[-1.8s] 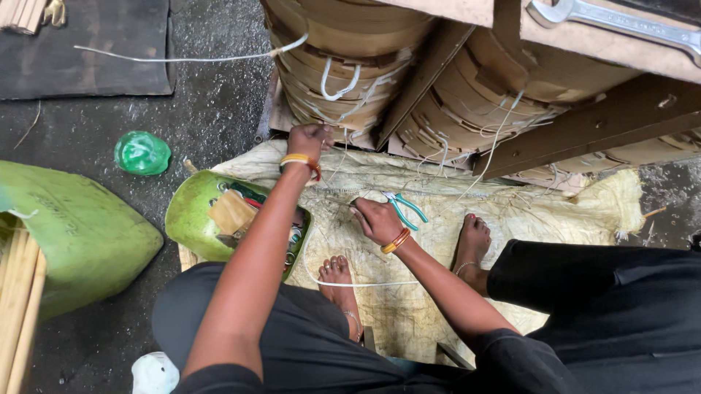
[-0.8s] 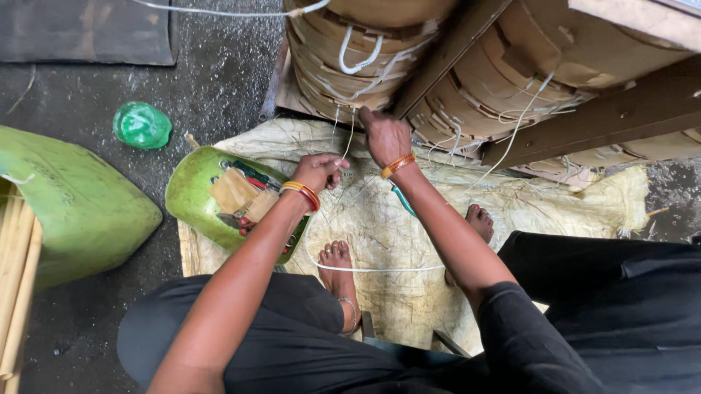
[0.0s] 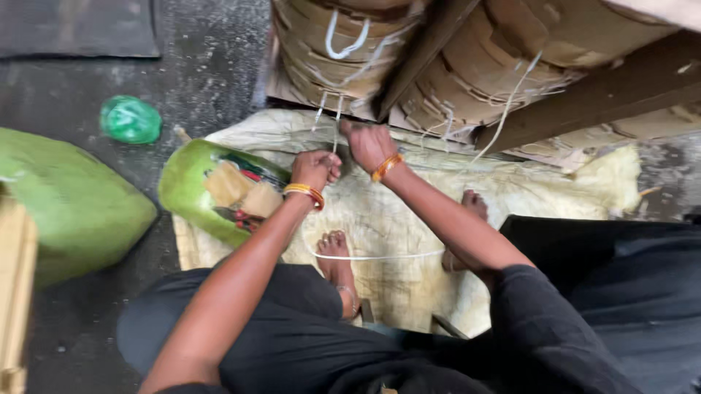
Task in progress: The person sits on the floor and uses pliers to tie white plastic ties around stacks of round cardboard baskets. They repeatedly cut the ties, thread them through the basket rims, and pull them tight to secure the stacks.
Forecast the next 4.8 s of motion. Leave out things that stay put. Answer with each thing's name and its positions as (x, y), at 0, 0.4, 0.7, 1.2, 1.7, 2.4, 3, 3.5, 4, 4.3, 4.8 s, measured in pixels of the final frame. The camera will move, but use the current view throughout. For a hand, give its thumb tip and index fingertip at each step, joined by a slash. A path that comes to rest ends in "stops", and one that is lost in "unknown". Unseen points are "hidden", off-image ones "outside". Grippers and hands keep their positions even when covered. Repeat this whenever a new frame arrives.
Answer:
teal-handled pliers: (405, 183) (405, 183) (405, 183) (405, 183) (405, 183) (405, 183) (398, 192) (369, 218) (375, 220) stops
small knife: (343, 127) (371, 179) (363, 147) (383, 190) (358, 194) (392, 260) stops
long white plastic tie: (361, 258) (361, 258) (361, 258) (361, 258) (361, 258) (347, 237) (349, 229) (333, 236) (334, 241) stops
left hand: (331, 157)/(338, 166) (327, 159)/(337, 165) (343, 150)/(349, 157) (331, 153)/(340, 155) (344, 193)/(348, 198) (339, 201)/(340, 198) (360, 180)/(368, 171) (359, 198)/(374, 177) (361, 209)/(380, 186) (364, 211)/(383, 187) (363, 215)/(384, 192)
right hand: (351, 151)/(345, 142) (374, 181)/(371, 177) (364, 152)/(358, 145) (379, 196)/(381, 193) (358, 211)/(356, 204) (337, 207)/(342, 203) (391, 201)/(397, 193) (357, 223)/(350, 206) (359, 224)/(365, 231) (360, 224)/(359, 220) (359, 223)/(359, 224)

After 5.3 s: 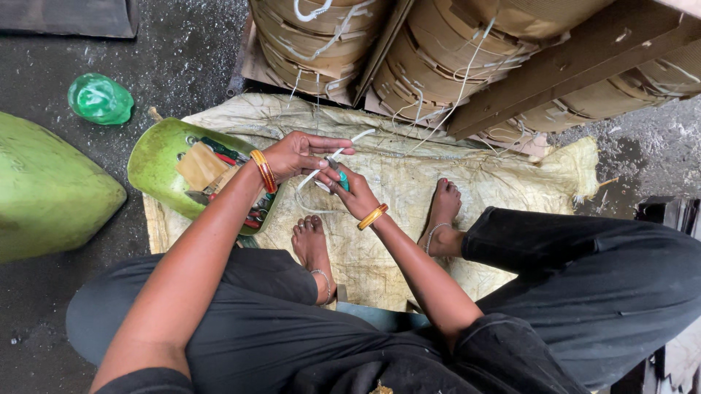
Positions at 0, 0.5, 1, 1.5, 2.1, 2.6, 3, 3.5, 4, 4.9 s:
long white plastic tie: (298, 193) (320, 201) (314, 203) (322, 199) (331, 238) (327, 237) (326, 233) (331, 227) stops
short white plastic tie: hidden (319, 136) (322, 152) (344, 135) (354, 143) (353, 139) stops
left hand: (326, 165)/(346, 143) (320, 146)/(335, 118) (310, 120)/(315, 106) (325, 159)/(341, 144) (331, 174)/(348, 155) (329, 174)/(349, 150) stops
right hand: (327, 182)/(327, 173) (332, 198)/(323, 181) (326, 191)/(326, 180) (326, 179)/(329, 173) (328, 188)/(331, 178) stops

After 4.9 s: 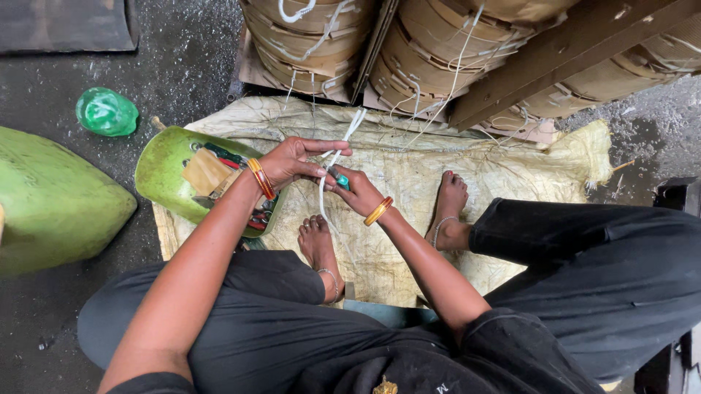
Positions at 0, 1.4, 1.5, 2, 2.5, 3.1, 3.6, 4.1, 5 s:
teal-handled pliers: (341, 180) (360, 177) stops
long white plastic tie: (329, 224) (308, 179) (307, 175) (313, 130) stops
short white plastic tie: (348, 132) (353, 146) (347, 147) (326, 151) (305, 156) (298, 147) (297, 148) (296, 148) (288, 110)
left hand: (325, 176)/(344, 146) (288, 110)/(290, 113) (279, 82)/(279, 83) (301, 59)/(304, 68) (303, 59)/(311, 68) (303, 56)/(309, 65) (302, 56)/(309, 65) (302, 58)/(308, 66) (295, 65)/(302, 59)
right hand: (329, 187)/(330, 178) (349, 146)/(348, 148) (347, 146)/(347, 147) (352, 142)/(349, 137) (301, 133)/(300, 121) (293, 119)/(293, 112) (290, 123)/(291, 112) (290, 122)/(292, 113) (296, 77)/(291, 74)

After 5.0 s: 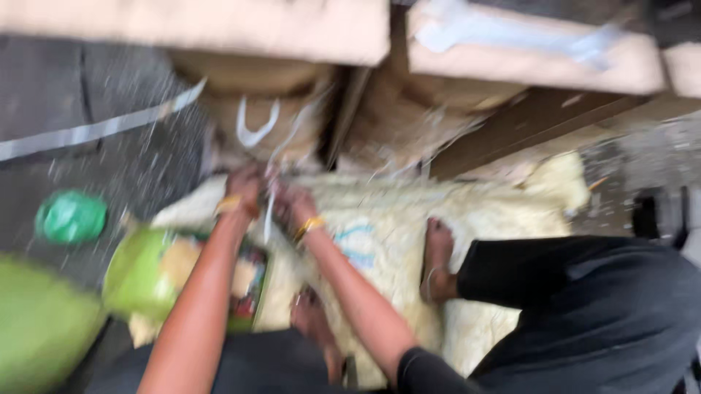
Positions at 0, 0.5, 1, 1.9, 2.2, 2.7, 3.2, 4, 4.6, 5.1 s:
short white plastic tie: (269, 216) (275, 205) (277, 203) (276, 200) (278, 202) (276, 199) (275, 200) (271, 189) (265, 195) (263, 195)
right hand: (274, 181)/(269, 178) (270, 174)/(266, 178) (272, 171)/(268, 176) (271, 177)/(265, 180) (271, 176)/(266, 181) (272, 175)/(264, 179) (271, 180)/(262, 183) (275, 204)/(269, 204) (267, 212)/(262, 215) (261, 214)/(257, 216)

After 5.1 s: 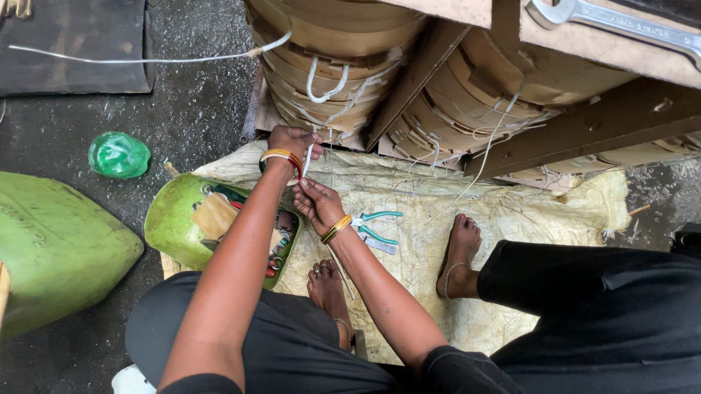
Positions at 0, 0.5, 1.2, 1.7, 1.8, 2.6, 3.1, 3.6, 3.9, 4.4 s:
short white plastic tie: (308, 160) (309, 158) (311, 159) (310, 146) (311, 147) (311, 141) (318, 137) stops
short white plastic tie: hidden hidden hidden hidden hidden (345, 226) (339, 225) (331, 218) (323, 228) (320, 230)
left hand: (325, 126)/(327, 132) (326, 122)/(331, 131) (326, 135)/(333, 145) (324, 127)/(320, 128) (321, 136)/(319, 139) (321, 138)/(328, 138) (338, 125)/(348, 127) (338, 131)/(342, 137) stops
right hand: (303, 179)/(298, 180) (303, 176)/(297, 178) (307, 175)/(302, 178) (304, 176)/(300, 176) (305, 175)/(302, 175) (350, 223)/(348, 220) (341, 215)/(341, 211) (328, 203)/(325, 191) (322, 214)/(318, 202) (322, 216)/(317, 206)

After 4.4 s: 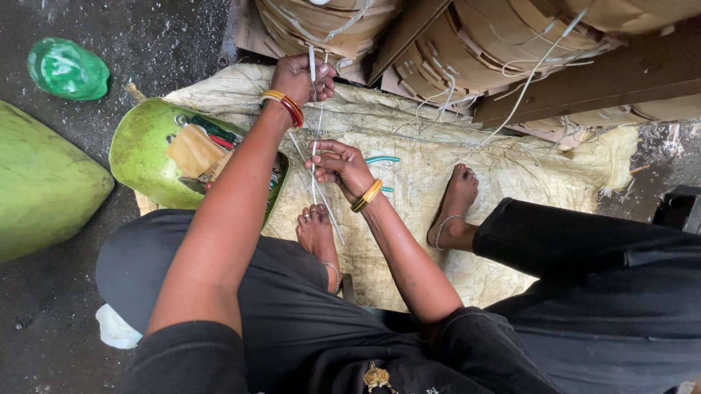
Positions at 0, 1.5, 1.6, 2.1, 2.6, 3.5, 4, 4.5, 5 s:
short white plastic tie: (313, 172) (322, 115) (323, 116) (330, 111) (327, 100) (327, 96) (327, 96) (331, 100) (329, 106)
left hand: (337, 54)/(342, 63) (342, 53)/(343, 58) (342, 54)/(343, 58) (343, 53)/(353, 49) (348, 41)/(344, 46) (343, 35)/(350, 47) (345, 41)/(348, 51) (353, 36)/(357, 51) (343, 54)/(332, 52)
right hand: (315, 157)/(310, 144) (325, 86)/(316, 83) (323, 90)/(318, 87) (329, 76)/(318, 78) (329, 76)/(325, 75) (328, 70)/(322, 70) (324, 95)/(318, 98) (331, 86)/(325, 90) (332, 76)/(329, 72)

